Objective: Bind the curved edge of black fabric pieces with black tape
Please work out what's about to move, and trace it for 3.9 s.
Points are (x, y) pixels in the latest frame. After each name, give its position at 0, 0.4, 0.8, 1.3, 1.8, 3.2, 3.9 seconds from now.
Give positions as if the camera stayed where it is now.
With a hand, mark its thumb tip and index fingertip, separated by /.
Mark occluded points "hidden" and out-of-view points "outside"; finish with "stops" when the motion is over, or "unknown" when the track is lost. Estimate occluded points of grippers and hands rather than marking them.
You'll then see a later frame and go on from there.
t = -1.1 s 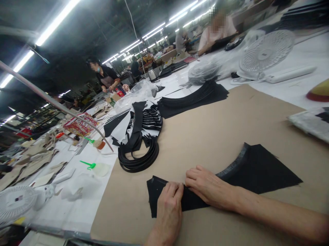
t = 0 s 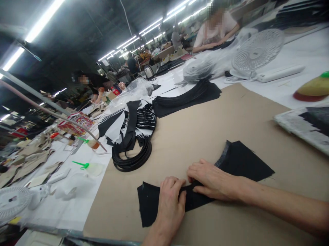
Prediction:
black curved fabric piece: (200, 194) (200, 193) (201, 194) (200, 200) (201, 204) (198, 204) (203, 208)
left hand: (180, 192)/(186, 184) (180, 189)/(191, 186) (182, 199)/(191, 189) (179, 201)/(185, 190) (183, 204)/(190, 193) (180, 205)/(185, 197) (190, 198)/(202, 195)
right hand: (197, 187)/(194, 185) (198, 184)/(195, 188) (196, 184)/(200, 190) (199, 188)/(202, 194) (197, 194)/(198, 199) (200, 199)/(201, 195) (207, 196)/(207, 199)

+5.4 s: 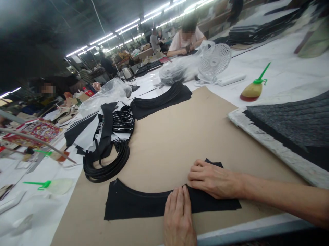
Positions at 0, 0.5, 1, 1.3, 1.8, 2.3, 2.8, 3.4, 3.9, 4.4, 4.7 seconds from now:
black curved fabric piece: (162, 204) (165, 204) (168, 204) (166, 203) (165, 203) (166, 203) (168, 202) (172, 199) (174, 198) stops
left hand: (181, 208)/(186, 190) (184, 188)/(195, 180) (191, 199)/(195, 183) (187, 193)/(191, 180) (188, 192)/(195, 179) (192, 191)/(200, 178) (193, 190)/(202, 176) (196, 186)/(205, 174) (199, 185)/(208, 172) stops
right hand: (196, 186)/(193, 189) (199, 180)/(200, 180) (203, 178)/(203, 183) (204, 178)/(204, 182) (203, 177)/(202, 180) (206, 173)/(206, 178) (211, 173)/(207, 175) (216, 168)/(210, 171) (219, 165)/(209, 166) (224, 176)/(205, 167) (225, 176)/(207, 166)

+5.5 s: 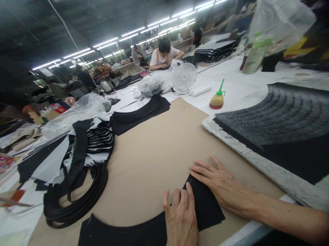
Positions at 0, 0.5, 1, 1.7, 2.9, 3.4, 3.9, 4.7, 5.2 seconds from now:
black curved fabric piece: (155, 230) (146, 238) (150, 234) (148, 234) (150, 232) (144, 232) (144, 234) (147, 233) (161, 230)
left hand: (183, 203)/(188, 184) (172, 204)/(180, 195) (163, 219)/(171, 206) (176, 204)/(182, 207) (174, 204)/(181, 205) (167, 198)/(172, 202) (170, 214)/(181, 201) (174, 216)/(182, 202) (141, 227)/(151, 207)
right hand: (211, 183)/(189, 175) (199, 192)/(183, 186) (197, 199)/(186, 197) (196, 205)/(183, 207) (196, 208)/(185, 206) (196, 209)/(184, 207) (195, 211)/(184, 207) (197, 210)/(184, 208) (200, 210)/(186, 212)

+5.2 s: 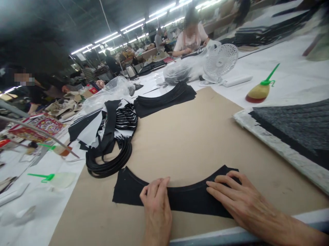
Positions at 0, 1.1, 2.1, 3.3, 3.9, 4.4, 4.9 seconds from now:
black curved fabric piece: (181, 200) (167, 204) (171, 202) (153, 204) (176, 205) (171, 158) (159, 96)
left hand: (163, 192)/(172, 180) (150, 200)/(158, 186) (148, 206)/(158, 188) (132, 191)/(139, 182) (132, 186)/(125, 189) (129, 155)/(123, 147) (139, 107)/(138, 108)
right hand: (223, 194)/(207, 192) (201, 196)/(185, 194) (184, 201)/(168, 193) (182, 194)/(166, 188) (209, 193)/(204, 189) (213, 147)/(205, 149) (183, 94)/(180, 98)

